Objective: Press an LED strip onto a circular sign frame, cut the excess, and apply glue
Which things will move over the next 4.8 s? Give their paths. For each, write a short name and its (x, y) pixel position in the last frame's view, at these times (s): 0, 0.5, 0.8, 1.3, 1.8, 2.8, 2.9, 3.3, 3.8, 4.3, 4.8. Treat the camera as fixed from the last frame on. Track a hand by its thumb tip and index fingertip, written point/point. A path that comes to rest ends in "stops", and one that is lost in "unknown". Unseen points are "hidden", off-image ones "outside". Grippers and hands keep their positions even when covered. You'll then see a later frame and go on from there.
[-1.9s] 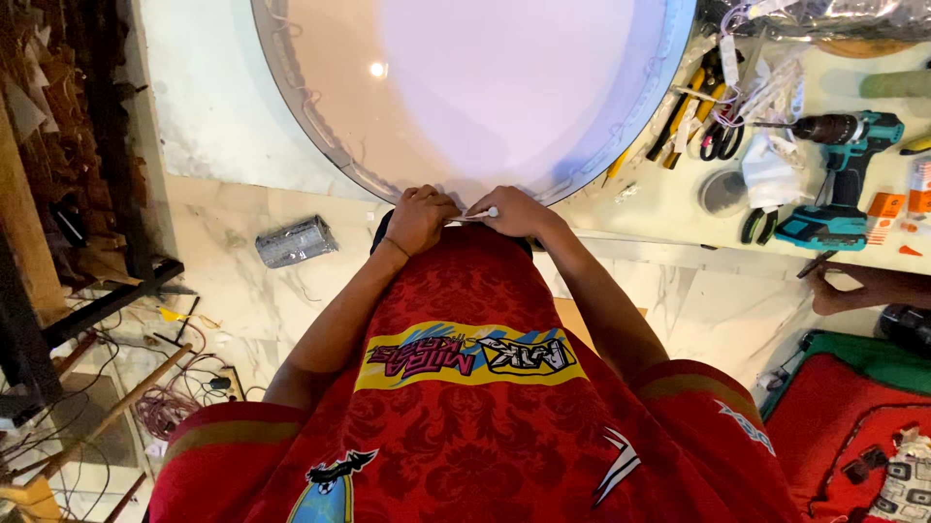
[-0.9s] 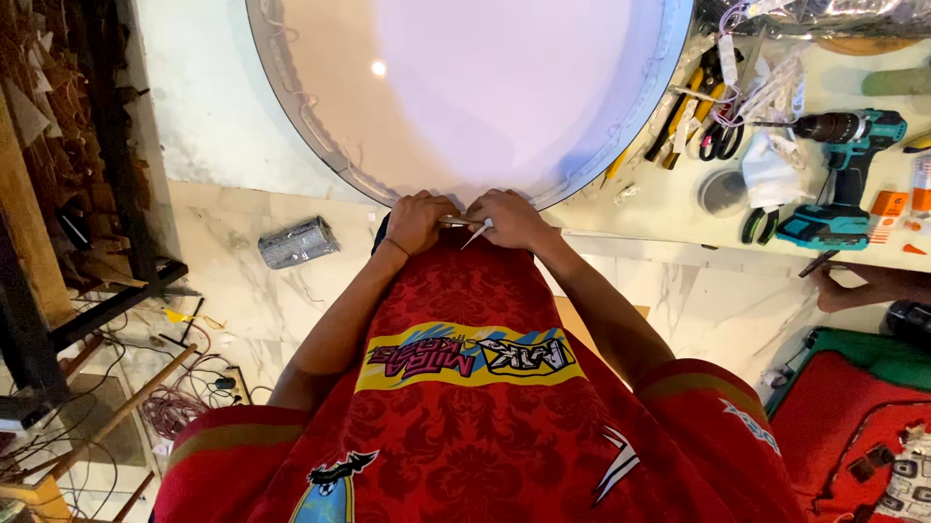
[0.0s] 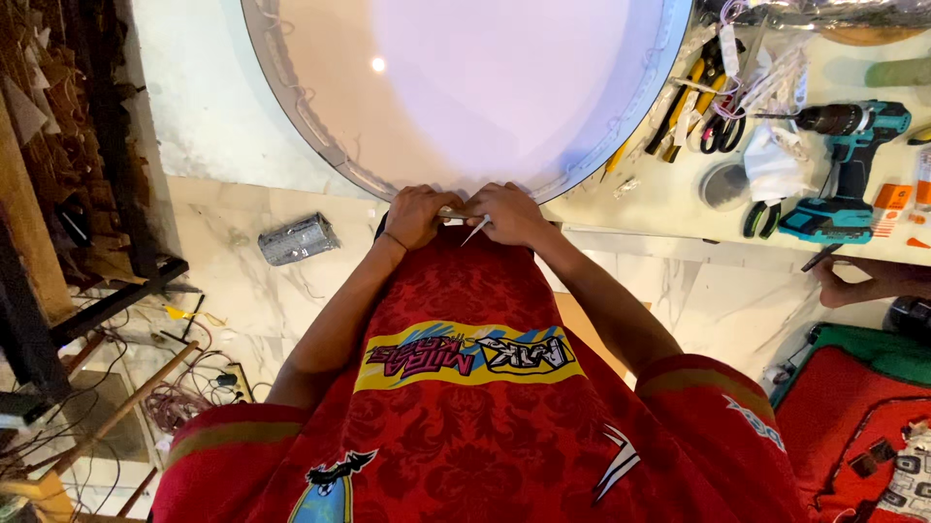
small white glue bottle: (480, 224) (481, 219) (480, 223) (481, 221) (481, 215) (515, 170) (512, 169) (505, 163) (500, 172) stops
right hand: (481, 224)/(473, 221) (476, 224)/(468, 195) (479, 223)/(470, 194) (478, 223)/(468, 191) (476, 227)/(472, 194) (503, 184)/(496, 147) (505, 184)/(508, 156) (502, 156)/(504, 144) (496, 171)/(500, 157) (495, 176)/(498, 165) (494, 177)/(497, 165)

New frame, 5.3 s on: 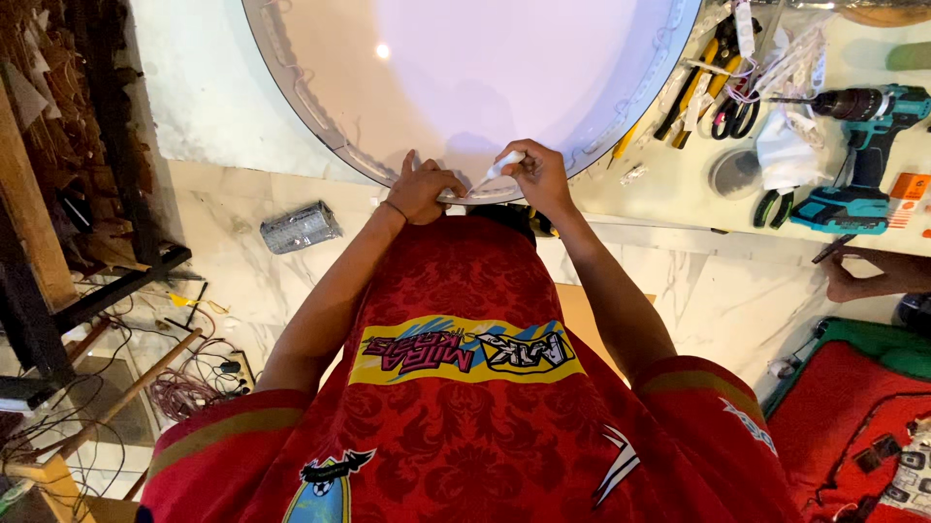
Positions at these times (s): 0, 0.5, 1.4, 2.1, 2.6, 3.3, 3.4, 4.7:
small white glue bottle: (506, 161) (506, 161) (506, 161) (527, 140) (540, 134) stops
right hand: (498, 164)/(501, 153) (499, 163)/(502, 152) (498, 165)/(501, 152) (532, 137)/(530, 127) (552, 127)/(546, 120) (551, 127)/(546, 120) (551, 126)/(546, 119) (559, 124)/(553, 117)

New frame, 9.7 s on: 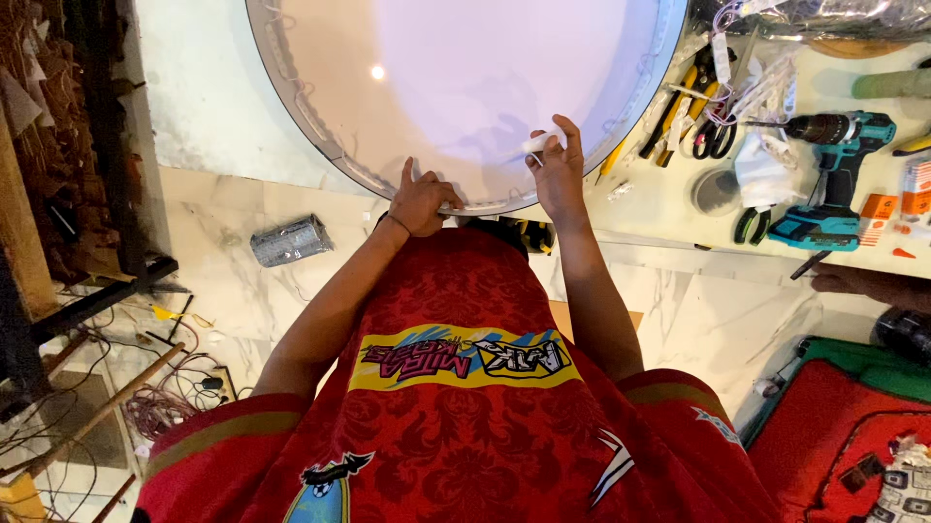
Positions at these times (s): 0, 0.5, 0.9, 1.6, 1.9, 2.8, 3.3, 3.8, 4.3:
small white glue bottle: (538, 144) (547, 136) (524, 165) (462, 194) (465, 178) (465, 183) (468, 192) (471, 190) (471, 201)
white LED strip: (458, 208) (462, 209) (458, 208) (424, 202) (438, 205) (444, 204) stops
left hand: (447, 216)/(458, 207) (449, 212)/(455, 208) (442, 209)/(447, 209) (385, 189)/(393, 188) (421, 213)/(427, 196) (433, 211)/(440, 199) (432, 212)/(442, 206) stops
right hand: (556, 133)/(553, 120) (535, 142)/(546, 120) (512, 178)/(513, 162) (449, 210)/(453, 195) (454, 194)/(450, 187) (450, 204)/(449, 197) (454, 205)/(447, 196) (457, 206)/(452, 199) (456, 211)/(450, 205)

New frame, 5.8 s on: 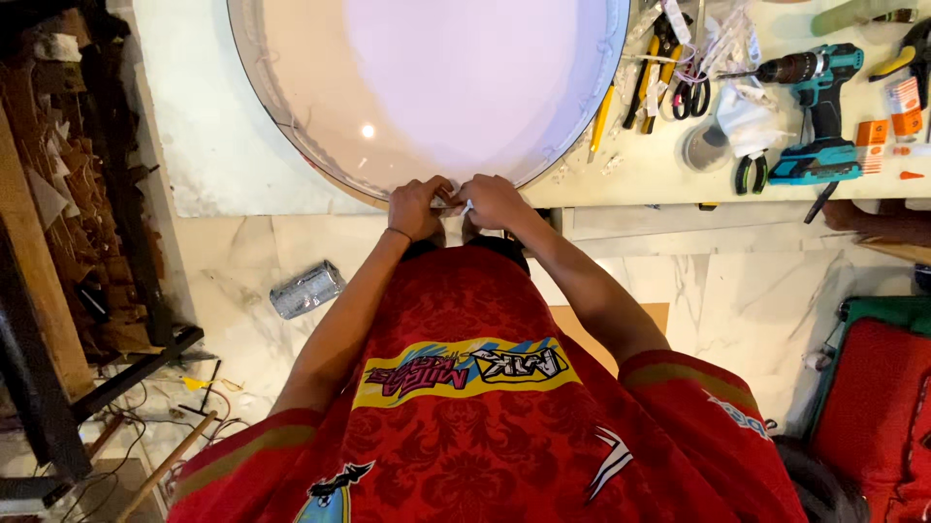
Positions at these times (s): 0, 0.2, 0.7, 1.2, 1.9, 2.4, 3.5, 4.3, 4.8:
small white glue bottle: (467, 206) (469, 204) (469, 206) (468, 205) (473, 204) (487, 157) (497, 141) stops
right hand: (471, 214)/(466, 207) (473, 211)/(456, 196) (476, 211)/(462, 204) (475, 211)/(467, 208) (477, 210)/(468, 203) (475, 172)/(472, 160) (499, 138)/(495, 125) (494, 143)/(493, 128) (496, 148)/(496, 133)

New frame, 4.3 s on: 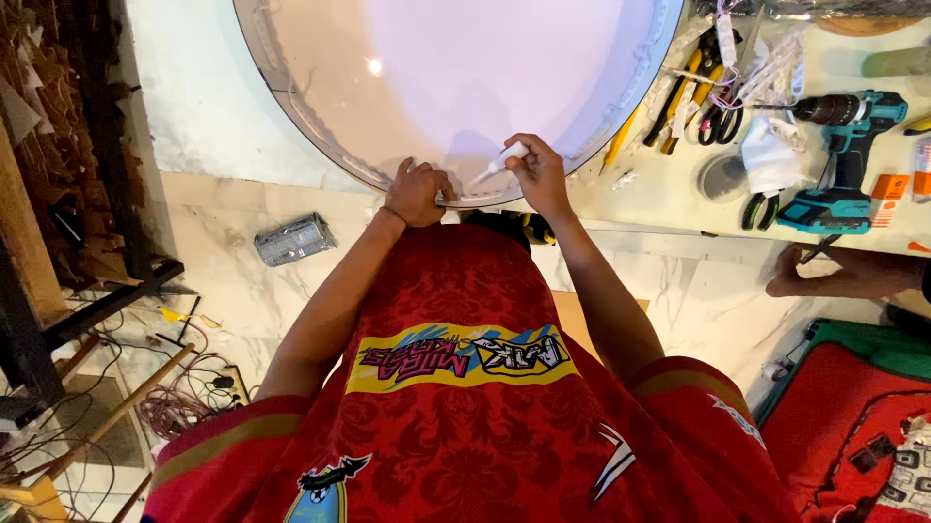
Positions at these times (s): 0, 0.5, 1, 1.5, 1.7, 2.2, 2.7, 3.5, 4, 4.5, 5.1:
small white glue bottle: (508, 157) (509, 161) (509, 160) (508, 163) (509, 166) (505, 171) (504, 173) (505, 173) (513, 161) (525, 152) (532, 147)
right hand: (506, 158)/(508, 139) (507, 164)/(509, 147) (507, 164)/(510, 146) (505, 164)/(508, 148) (506, 170)/(508, 155) (501, 174)/(503, 161) (499, 174)/(502, 162) (500, 174)/(503, 164) (513, 162)/(516, 149) (530, 153)/(529, 139) (541, 144)/(537, 132)

